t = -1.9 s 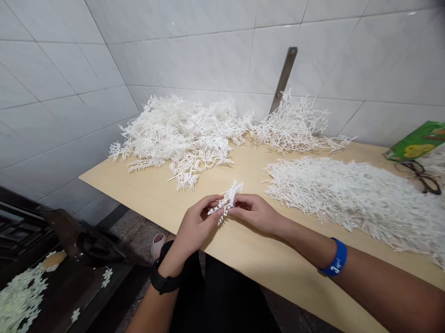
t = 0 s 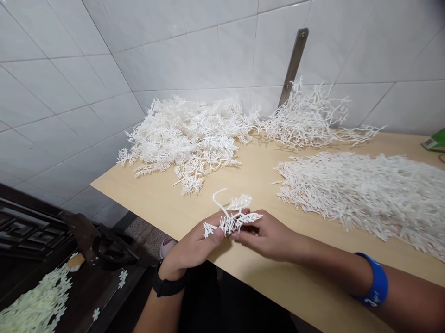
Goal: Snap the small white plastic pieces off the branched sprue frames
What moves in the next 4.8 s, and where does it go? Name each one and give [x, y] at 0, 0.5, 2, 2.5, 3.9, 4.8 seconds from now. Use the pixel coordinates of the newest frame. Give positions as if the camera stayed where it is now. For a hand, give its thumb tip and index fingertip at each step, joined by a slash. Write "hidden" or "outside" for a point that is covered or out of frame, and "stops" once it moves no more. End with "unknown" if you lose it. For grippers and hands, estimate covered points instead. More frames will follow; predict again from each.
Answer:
white branched plastic sprue: [232, 216] [229, 213] [215, 203] [217, 201] [240, 209] [244, 203]
left hand: [225, 229]/[247, 226] [230, 227]/[243, 216] [213, 205]/[226, 218] [209, 204]/[226, 201] [245, 220]/[252, 211] [246, 206]/[256, 206]
right hand: [232, 237]/[236, 243] [234, 233]/[244, 245] [234, 248]/[253, 260] [256, 209]/[237, 197] [231, 228]/[241, 235] [236, 221]/[233, 229]

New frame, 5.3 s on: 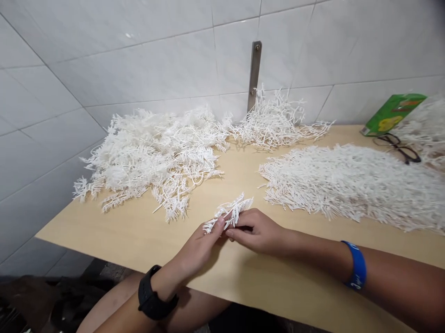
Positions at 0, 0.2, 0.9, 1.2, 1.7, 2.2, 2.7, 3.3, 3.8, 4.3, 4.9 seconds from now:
white branched plastic sprue: [229, 213] [225, 215] [229, 218] [230, 220] [230, 223] [201, 214] [187, 210] [230, 223] [225, 226] [207, 212] [224, 223]
left hand: [227, 217]/[243, 216] [228, 221]/[240, 220] [234, 226]/[245, 221] [231, 226]/[246, 224] [227, 225]/[246, 228] [190, 207]/[213, 210] [184, 211]/[201, 207] [234, 233]/[248, 234] [216, 220]/[228, 245] [198, 217]/[223, 208] [219, 225]/[235, 231]
right hand: [228, 235]/[227, 244] [227, 239]/[232, 243] [229, 236]/[236, 245] [234, 241]/[239, 248] [234, 248]/[251, 256] [237, 231]/[257, 241] [225, 247]/[216, 236] [223, 257]/[233, 256] [233, 267]/[250, 275] [234, 217]/[248, 232] [230, 258]/[253, 264]

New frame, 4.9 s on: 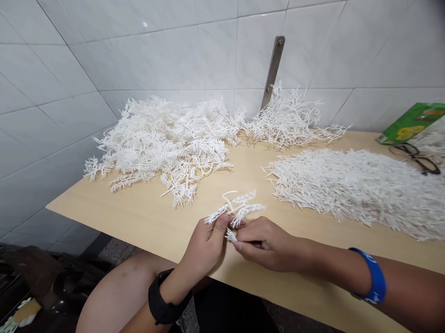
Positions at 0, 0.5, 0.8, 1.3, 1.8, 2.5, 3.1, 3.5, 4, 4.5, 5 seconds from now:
white branched plastic sprue: [233, 211] [213, 201] [215, 200] [239, 212] [220, 211] [202, 206] [197, 206] [175, 209] [191, 209] [216, 214] [233, 210]
small white plastic pieces: [232, 237] [238, 271] [239, 214] hidden hidden hidden hidden hidden hidden hidden hidden
left hand: [229, 212]/[242, 221] [216, 201]/[227, 219] [216, 201]/[233, 209] [242, 219]/[254, 229] [237, 220]/[254, 213] [215, 204]/[229, 197] [215, 207]/[224, 219] [193, 205]/[199, 201] [209, 205]/[220, 207] [231, 223]/[239, 214] [232, 221]/[244, 206]
right hand: [237, 245]/[260, 254] [247, 279]/[272, 282] [242, 214]/[265, 228] [232, 260]/[240, 255] [234, 243]/[239, 253] [246, 216]/[230, 215] [237, 279]/[245, 292] [248, 225]/[224, 216] [256, 193]/[248, 179] [237, 244]/[244, 239] [239, 221]/[236, 229]

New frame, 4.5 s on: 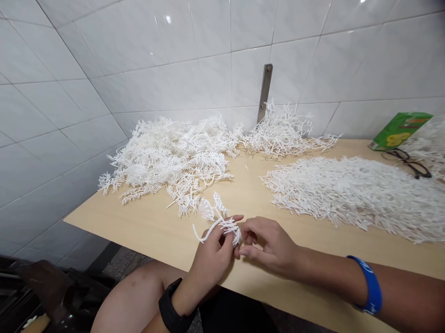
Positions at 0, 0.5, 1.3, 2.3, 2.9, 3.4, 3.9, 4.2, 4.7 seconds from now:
white branched plastic sprue: [219, 222] [234, 217] [246, 226] [241, 237] outside outside [250, 322] [234, 225] [220, 220]
left hand: [233, 230]/[241, 222] [233, 228]/[244, 213] [246, 244]/[247, 224] unknown
right hand: [238, 248]/[245, 244] [240, 227]/[238, 235] [245, 222]/[246, 229] [251, 225]/[240, 216] outside outside [247, 287]/[239, 304] [246, 213]/[243, 218] [238, 238]/[239, 248]

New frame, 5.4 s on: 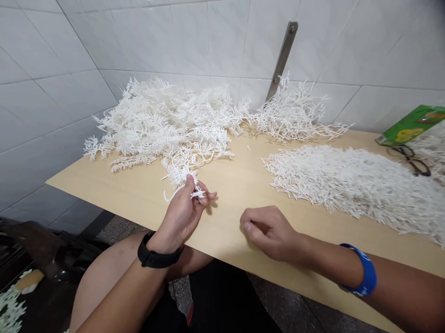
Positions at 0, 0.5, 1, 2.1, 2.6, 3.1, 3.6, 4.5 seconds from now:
white branched plastic sprue: [185, 185] [207, 193] [219, 196] [188, 186] [209, 193] [193, 187] [189, 186] [216, 197]
left hand: [196, 175]/[212, 191] [224, 191]/[235, 192] [232, 200]/[243, 191] [200, 178]/[213, 179] [224, 194]/[235, 196] [204, 178]/[214, 189] [205, 180]/[215, 188] [238, 213]/[243, 196]
right hand: [246, 222]/[247, 232] [228, 224]/[226, 218] [230, 216]/[232, 221] [249, 196]/[238, 190] [229, 217]/[233, 227] [237, 217]/[227, 219] [253, 184]/[249, 166] [233, 206]/[227, 210]

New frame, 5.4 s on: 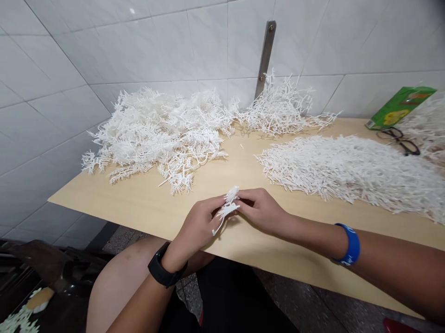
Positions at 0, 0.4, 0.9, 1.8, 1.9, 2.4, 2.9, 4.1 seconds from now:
white branched plastic sprue: [228, 205] [206, 191] [197, 186] [202, 189] [205, 190] [199, 195] [199, 190] [205, 186]
small white plastic pieces: hidden hidden hidden hidden hidden [227, 205] [228, 219] hidden
left hand: [230, 209]/[242, 205] [222, 194]/[231, 197] [210, 185]/[218, 191] [217, 188]/[224, 187] [223, 193]/[230, 196] [218, 193]/[229, 201] [213, 186]/[221, 194] [216, 191]/[219, 198]
right hand: [232, 205]/[228, 212] [229, 207]/[236, 222] [230, 213]/[231, 223] [241, 188]/[234, 186] [232, 203]/[227, 201] [228, 208]/[240, 220] [231, 221]/[249, 231] [234, 198]/[225, 190]

